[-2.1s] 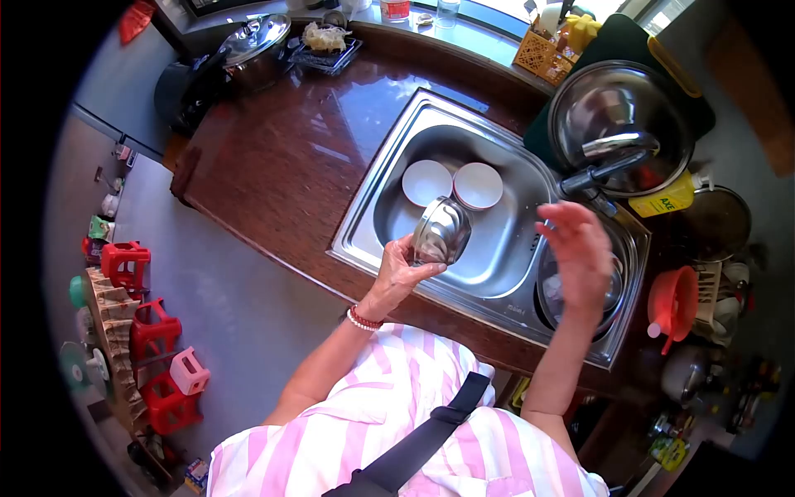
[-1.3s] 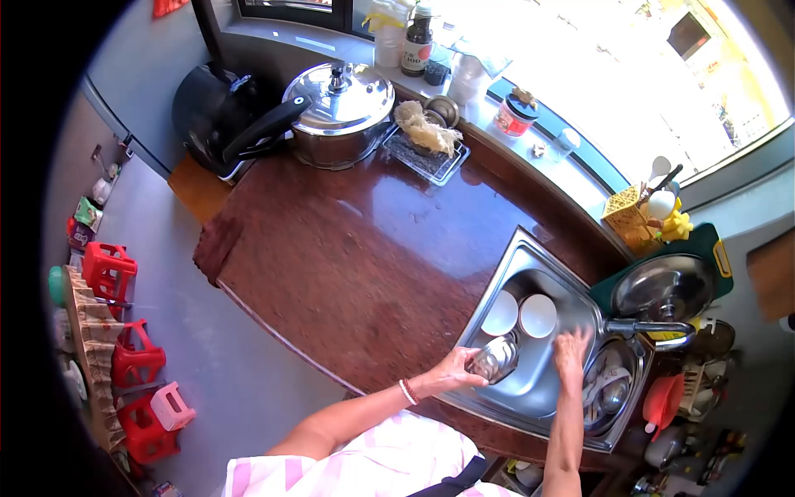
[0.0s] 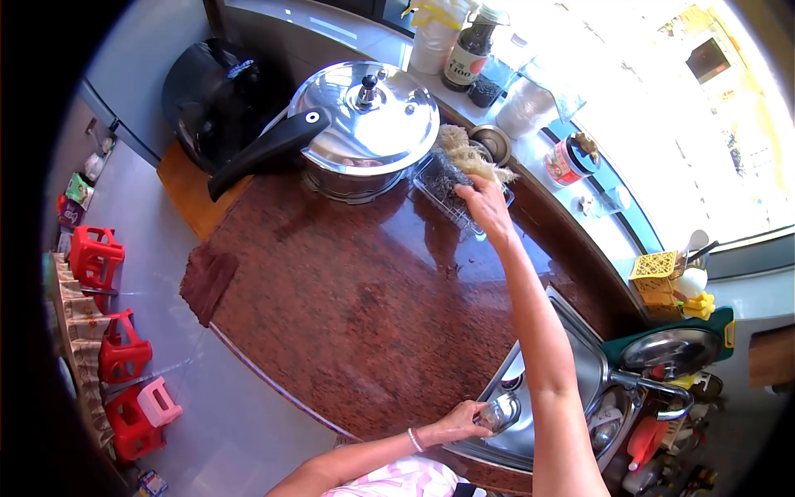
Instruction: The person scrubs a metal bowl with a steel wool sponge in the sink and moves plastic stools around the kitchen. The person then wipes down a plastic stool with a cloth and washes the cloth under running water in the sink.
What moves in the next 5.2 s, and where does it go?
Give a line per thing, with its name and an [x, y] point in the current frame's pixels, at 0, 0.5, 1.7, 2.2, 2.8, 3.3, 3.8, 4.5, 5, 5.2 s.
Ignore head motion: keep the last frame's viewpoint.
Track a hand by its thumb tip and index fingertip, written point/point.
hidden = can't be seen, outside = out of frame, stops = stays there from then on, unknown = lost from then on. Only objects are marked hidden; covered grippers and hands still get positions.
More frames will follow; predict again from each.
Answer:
small metal bowl: [499, 413] [498, 412] [567, 452] [571, 451] [533, 456] [529, 462] [545, 465] stops
steel wool scrubber: [447, 178] [483, 219] [574, 409] [593, 447] [540, 443] [543, 441] [555, 441] [550, 446] stops
left hand: [492, 434]/[491, 422] [490, 435]/[493, 422] [563, 463]/[565, 444] [563, 467]/[569, 446] [537, 468]/[537, 450] [534, 474]/[533, 460] [548, 477]/[550, 460] [539, 476]/[540, 464] stops
right hand: [458, 187]/[460, 181] [518, 219]/[490, 207] [580, 419]/[584, 407] [596, 456]/[603, 447] [540, 460]/[546, 451] [546, 456]/[550, 451] [561, 456]/[562, 450] [555, 461]/[557, 458] stops

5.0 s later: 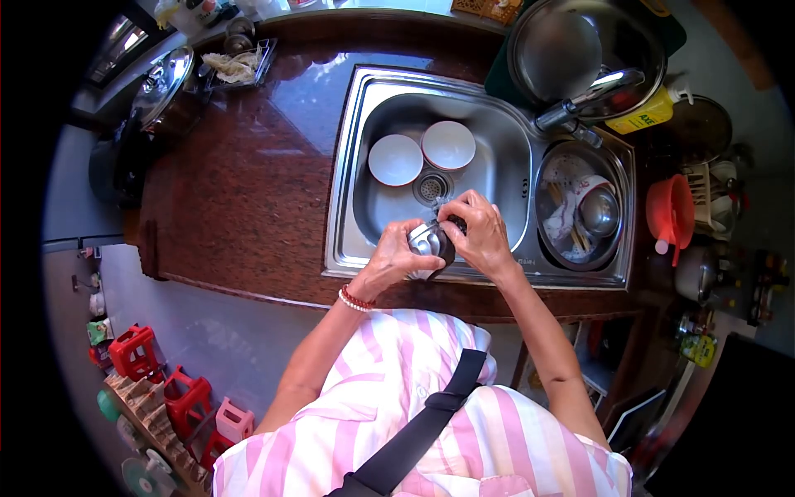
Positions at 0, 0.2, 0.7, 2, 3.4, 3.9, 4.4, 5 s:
small metal bowl: [429, 246] [423, 238] [424, 241] [418, 222] [425, 232] [435, 225] [427, 227] [427, 227]
steel wool scrubber: [451, 219] [445, 224] [445, 220] [438, 222] [446, 214] [502, 207] [470, 210] [459, 224]
left hand: [439, 263]/[434, 243] [438, 258]/[428, 240] [437, 260]/[428, 243] [433, 242]/[421, 227] [441, 252]/[431, 234] [442, 254]/[436, 224] [442, 251]/[435, 224] [438, 249]/[425, 230]
right hand: [447, 224]/[445, 218] [445, 232]/[444, 226] [443, 230]/[444, 226] [445, 233]/[441, 221] [447, 217]/[446, 212] [496, 203]/[501, 189] [453, 220]/[466, 198] [443, 231]/[451, 219]

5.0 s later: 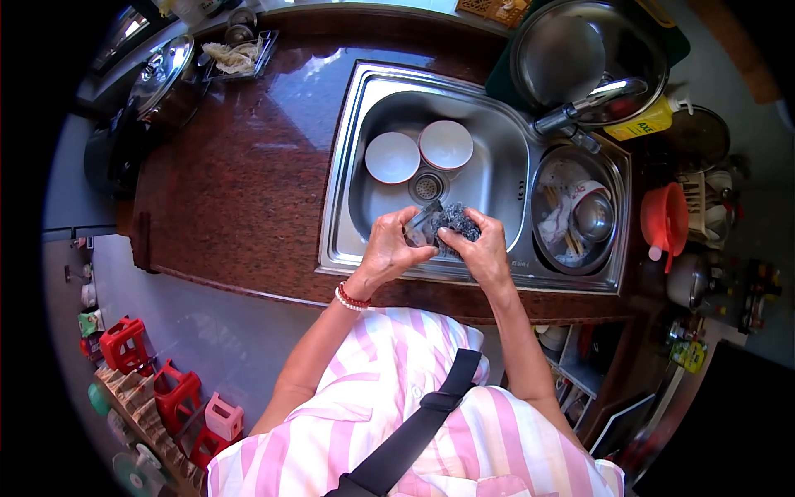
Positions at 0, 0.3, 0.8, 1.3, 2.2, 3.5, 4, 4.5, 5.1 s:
small metal bowl: [425, 227] [419, 226] [425, 233] [425, 235] [432, 234] [422, 232] [425, 234] [425, 239] [422, 261]
steel wool scrubber: [457, 225] [445, 228] [445, 216] [449, 225] [476, 211] [443, 229] [448, 216] [456, 216] [425, 239]
left hand: [435, 250]/[423, 230] [431, 247]/[418, 231] [434, 252]/[421, 237] [436, 254]/[424, 237] [440, 259]/[434, 235] [435, 252]/[426, 234] [438, 255]/[427, 237] [436, 256]/[433, 233] [440, 263]/[436, 242]
right hand: [441, 232]/[449, 220] [438, 239]/[443, 225] [445, 223]/[450, 210] [447, 234]/[455, 223] [464, 211]/[469, 205] [443, 235]/[452, 221] [448, 227]/[458, 213] [448, 223]/[458, 211] [433, 243]/[426, 227]

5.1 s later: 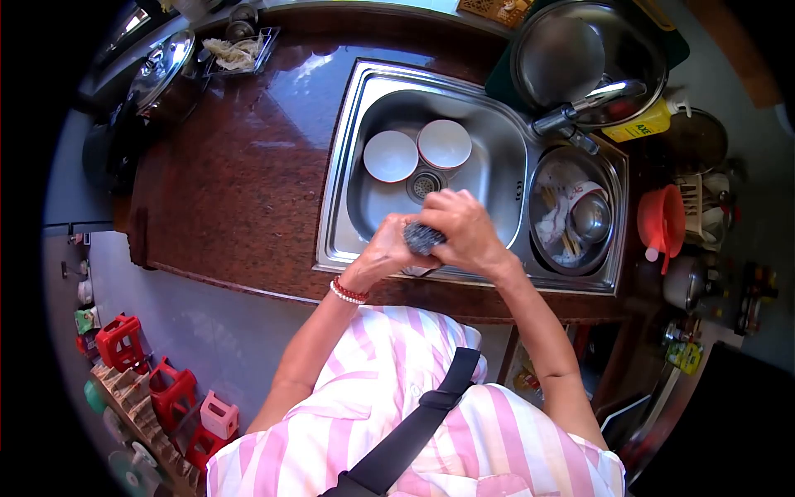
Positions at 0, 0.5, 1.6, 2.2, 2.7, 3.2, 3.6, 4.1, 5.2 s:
small metal bowl: [420, 258] [428, 243] [422, 243] [426, 243] [439, 233] [486, 225] [528, 232] stops
steel wool scrubber: [424, 237] [449, 213] [439, 225] [451, 212] [510, 248] [633, 207] [677, 145] [681, 132] [678, 133]
left hand: [437, 261]/[434, 240] [434, 259]/[429, 242] [433, 260]/[428, 244] [437, 261]/[433, 242] [436, 254]/[443, 227] [487, 240]/[481, 216] [531, 243]/[520, 225] stops
right hand: [431, 241]/[424, 225] [447, 224]/[446, 210] [439, 232]/[444, 218] [449, 221]/[456, 204] [503, 238]/[506, 234] [632, 200]/[631, 192] [685, 122]/[677, 119] [692, 106]/[677, 107] [696, 110]/[678, 105]

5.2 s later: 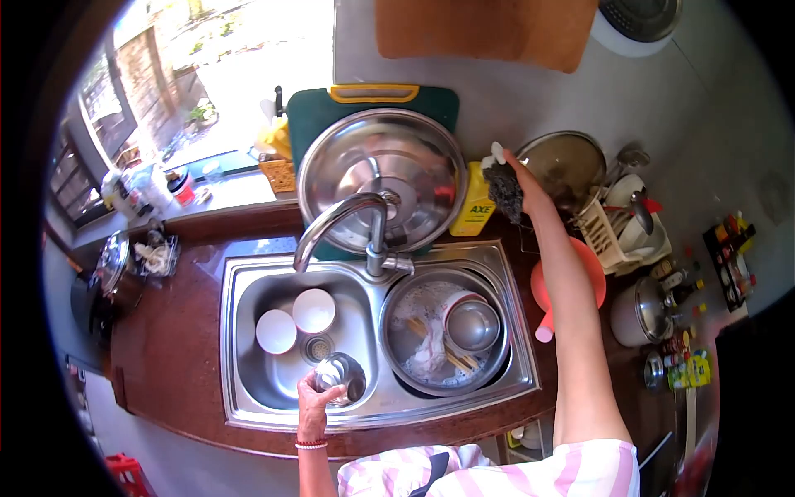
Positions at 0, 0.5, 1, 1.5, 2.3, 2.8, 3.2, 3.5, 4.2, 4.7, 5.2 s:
small metal bowl: [339, 378] [346, 388] [343, 388] [320, 393] [249, 413] [248, 404] [294, 365] [315, 340] [339, 354] [352, 358] [345, 368]
steel wool scrubber: [503, 189] [454, 286] [344, 361] [321, 378] [260, 383] [299, 374] [332, 366] [344, 342] [367, 362] [367, 362] hidden
left hand: [343, 388]/[333, 372] [352, 400]/[340, 382] [353, 401]/[340, 387] [327, 405]/[318, 391] [258, 420]/[253, 403] [226, 419]/[226, 395] [256, 389]/[249, 368] [256, 396]/[258, 389] [269, 405]/[274, 399] [272, 416]/[275, 410] [271, 428]/[276, 418]
right hand: [506, 148]/[490, 159] [452, 249]/[439, 269] [337, 366]/[339, 358] [315, 379]/[314, 371] [240, 389]/[238, 381] [267, 352]/[274, 353] [306, 354]/[304, 351] [323, 338]/[325, 335] [332, 368]/[333, 367] [342, 385]/[341, 368] [333, 370]/[333, 355]

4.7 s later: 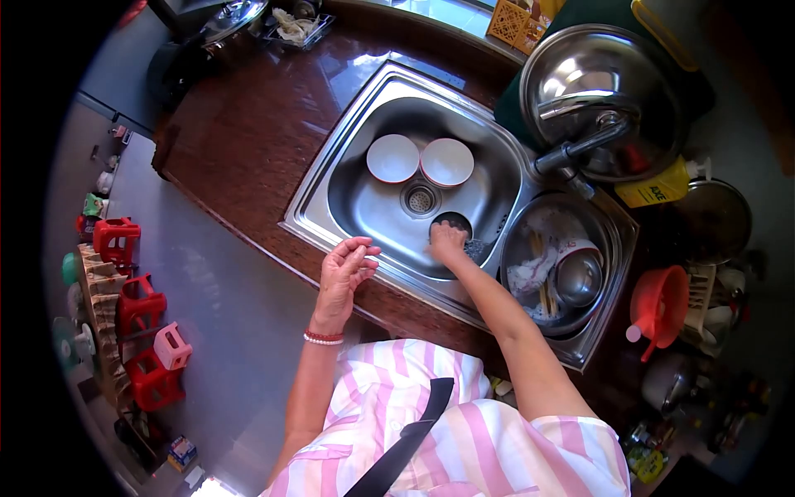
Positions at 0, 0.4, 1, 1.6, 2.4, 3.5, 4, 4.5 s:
small metal bowl: [451, 230] [445, 235] [398, 282] hidden hidden hidden hidden hidden
left hand: [361, 247]/[367, 241] [358, 261]/[367, 252] [368, 233]/[364, 203] [229, 420]/[232, 420] [212, 412]/[217, 410] [181, 438]/[188, 438] [173, 442]/[179, 441] [167, 445]/[172, 445]
right hand: [426, 249]/[436, 233] [433, 231]/[442, 217] [453, 196]/[449, 183] [193, 321]/[182, 318] [181, 280]/[182, 279] [149, 370]/[152, 371] [137, 394]/[141, 397] [143, 404]/[148, 404]

